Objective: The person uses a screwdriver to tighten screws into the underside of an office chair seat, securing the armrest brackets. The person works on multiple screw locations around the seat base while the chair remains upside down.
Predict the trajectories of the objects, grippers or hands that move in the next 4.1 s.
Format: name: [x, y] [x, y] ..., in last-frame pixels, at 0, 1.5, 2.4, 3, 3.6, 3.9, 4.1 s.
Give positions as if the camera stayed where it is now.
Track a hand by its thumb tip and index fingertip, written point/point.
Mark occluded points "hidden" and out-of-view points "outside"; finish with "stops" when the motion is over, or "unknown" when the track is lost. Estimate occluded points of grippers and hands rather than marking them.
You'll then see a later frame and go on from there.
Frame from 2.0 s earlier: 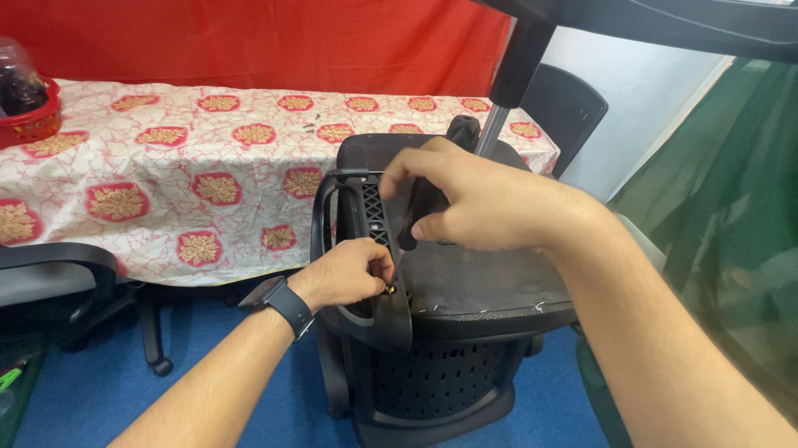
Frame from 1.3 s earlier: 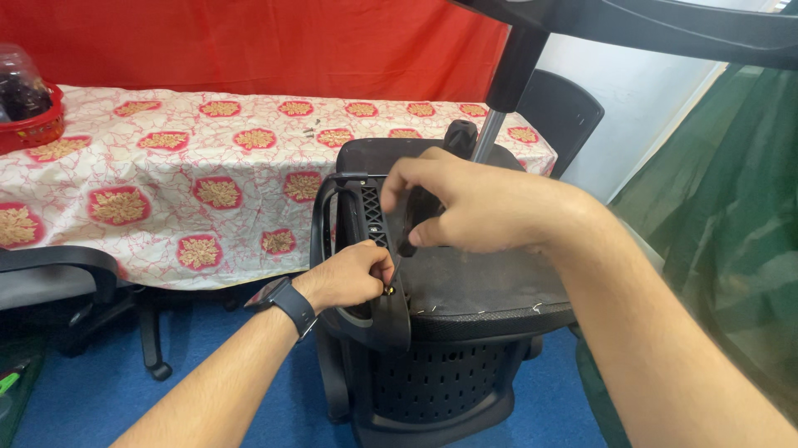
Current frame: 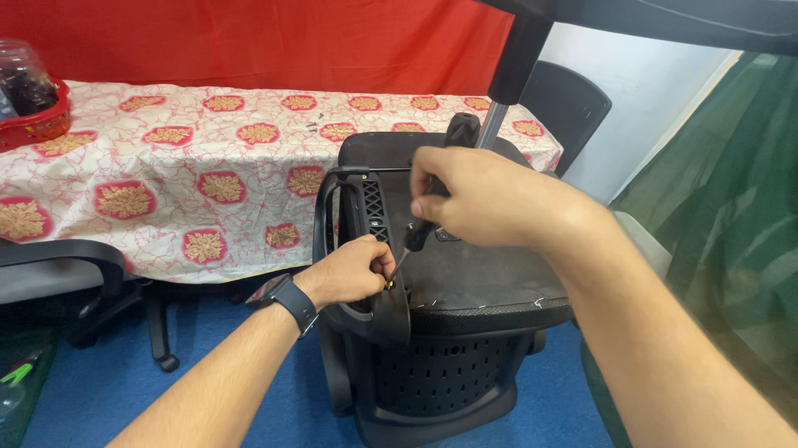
black-handled screwdriver: [420, 227] [420, 230] [412, 220] [415, 225] [435, 230] [438, 230] [443, 229]
left hand: [381, 284]/[384, 279] [372, 291]/[380, 283] [378, 298]/[377, 284] [379, 300]/[378, 287] [375, 307]/[374, 290] stops
right hand: [416, 210]/[424, 192] [421, 193]/[452, 191] [410, 226]/[396, 189] [411, 213]/[397, 178] [444, 206]/[465, 199] [425, 208]/[442, 153] [443, 222]/[432, 198]

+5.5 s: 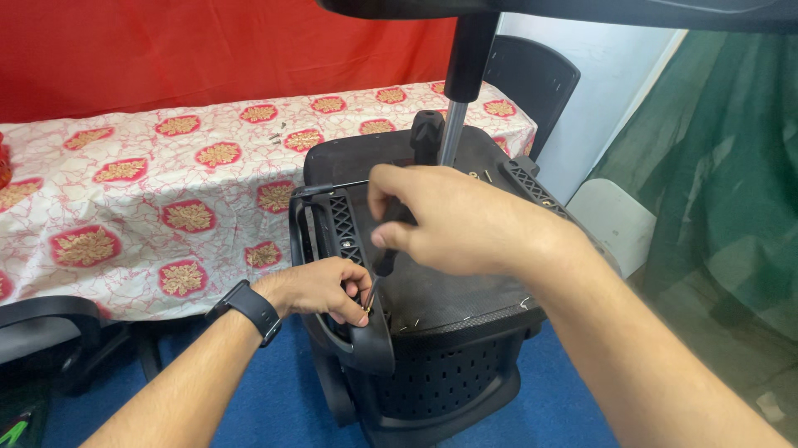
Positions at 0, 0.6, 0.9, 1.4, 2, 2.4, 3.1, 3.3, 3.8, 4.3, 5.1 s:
black-handled screwdriver: [388, 251] [391, 252] [386, 249] [382, 243] [393, 251] [391, 250] [378, 258] [396, 251] [467, 238] [468, 233] [480, 232]
brass screw: [367, 310] [366, 310] [366, 311] [366, 307] [365, 306] [365, 304] [365, 303] [364, 306] [377, 291] [391, 276] [421, 282]
left hand: [362, 328]/[363, 310] [363, 326]/[369, 311] [361, 325]/[369, 311] [361, 322]/[370, 309] [360, 320]/[367, 306] [361, 318]/[368, 306] [359, 317]/[358, 303] [361, 318]/[355, 301] [366, 309]/[359, 297] [389, 265]/[374, 269] [338, 254]/[333, 245]
right hand: [380, 242]/[388, 218] [367, 224]/[395, 175] [372, 256]/[354, 226] [379, 250]/[341, 197] [387, 230]/[427, 190] [393, 256]/[383, 202] [397, 270]/[366, 265] [398, 253]/[392, 219] [479, 221]/[501, 218] [490, 213]/[504, 219] [492, 202]/[505, 210]

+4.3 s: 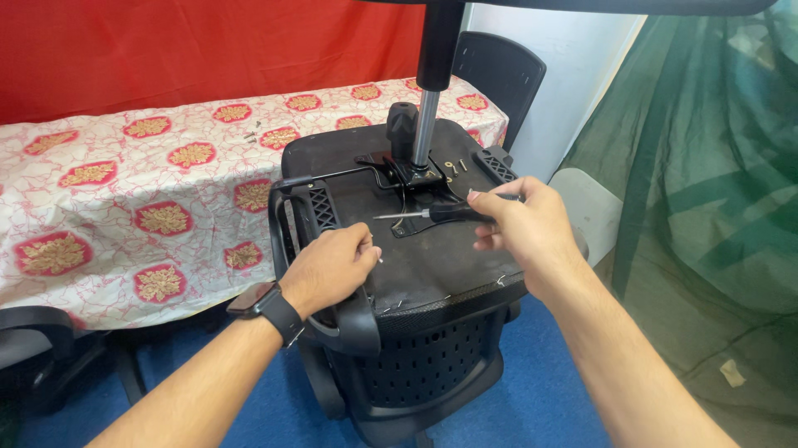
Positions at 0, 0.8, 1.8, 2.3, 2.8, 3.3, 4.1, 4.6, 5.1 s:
black-handled screwdriver: [451, 213] [462, 211] [357, 198] [337, 197] [345, 194] [349, 196] [344, 191] stops
brass screw: [379, 259] [408, 264] stops
left hand: [376, 250]/[362, 255] [324, 244]/[319, 236] [349, 262]/[340, 268] [343, 260]/[344, 270] [344, 261]/[343, 271] [348, 261]/[346, 270] [338, 246]/[348, 261] stops
right hand: [471, 193]/[484, 198] [473, 181]/[485, 189] [355, 169]/[370, 154] [338, 163]/[353, 150] [344, 164]/[360, 151] [345, 166]/[361, 155] [341, 174]/[340, 159] [330, 174]/[336, 159] [342, 191]/[328, 175]

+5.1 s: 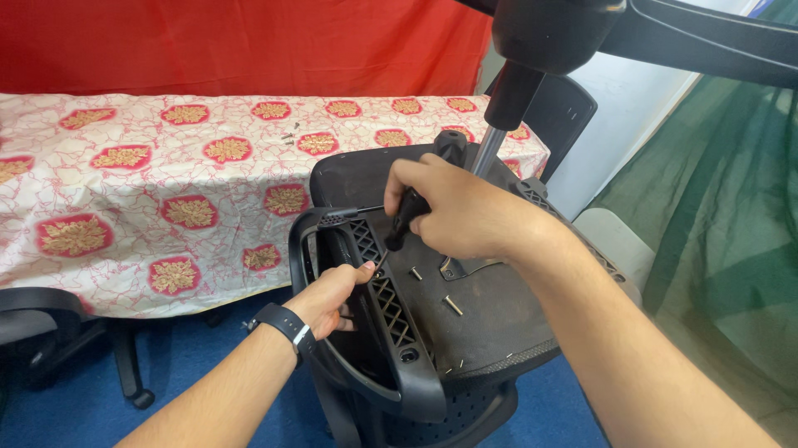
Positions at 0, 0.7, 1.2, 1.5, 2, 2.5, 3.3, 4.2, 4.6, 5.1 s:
right hand: [404, 231]/[388, 209] [406, 229]/[391, 212] [402, 208]/[414, 196] [402, 195]/[427, 161] [383, 214]/[389, 172] [391, 209]/[402, 158] [401, 239]/[402, 178] [405, 224]/[399, 206] [396, 244]/[371, 215] [405, 221]/[426, 184]

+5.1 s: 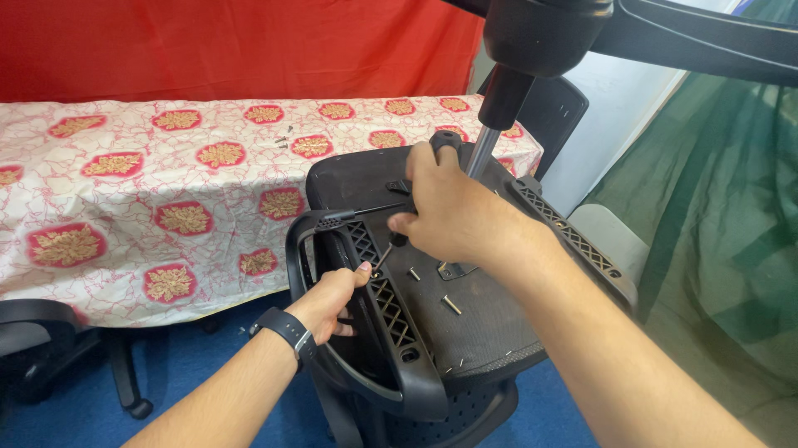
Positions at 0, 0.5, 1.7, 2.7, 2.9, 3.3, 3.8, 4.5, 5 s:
black-handled screwdriver: [399, 235] [400, 232] [401, 228] [406, 229] [401, 222] [393, 218] [395, 224] [396, 221] [399, 228]
right hand: [403, 221]/[423, 184] [399, 204]/[436, 185] [402, 226]/[400, 199] [409, 200]/[439, 197] [392, 234]/[380, 163] [387, 234]/[360, 177] [395, 198]/[422, 179] [398, 226]/[386, 164] [395, 209]/[395, 186]

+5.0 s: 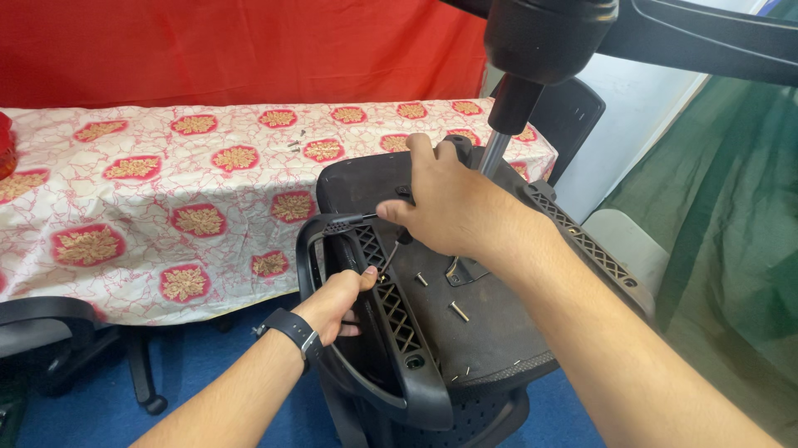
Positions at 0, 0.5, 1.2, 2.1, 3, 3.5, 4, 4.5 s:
black-handled screwdriver: [404, 233] [404, 231] [407, 227] [479, 291] [487, 292] [474, 283] stops
left hand: [374, 271]/[377, 284] [374, 269]/[375, 282] [374, 269]/[377, 284] [381, 279]/[378, 270] [381, 269]/[366, 266] [387, 264]/[370, 276] [383, 279]/[375, 274] [384, 272]/[369, 264]
right hand: [400, 214]/[399, 191] [393, 202]/[425, 172] [403, 221]/[409, 176] [526, 286]/[518, 283] [532, 286]/[526, 284] [517, 278]/[512, 275] stops

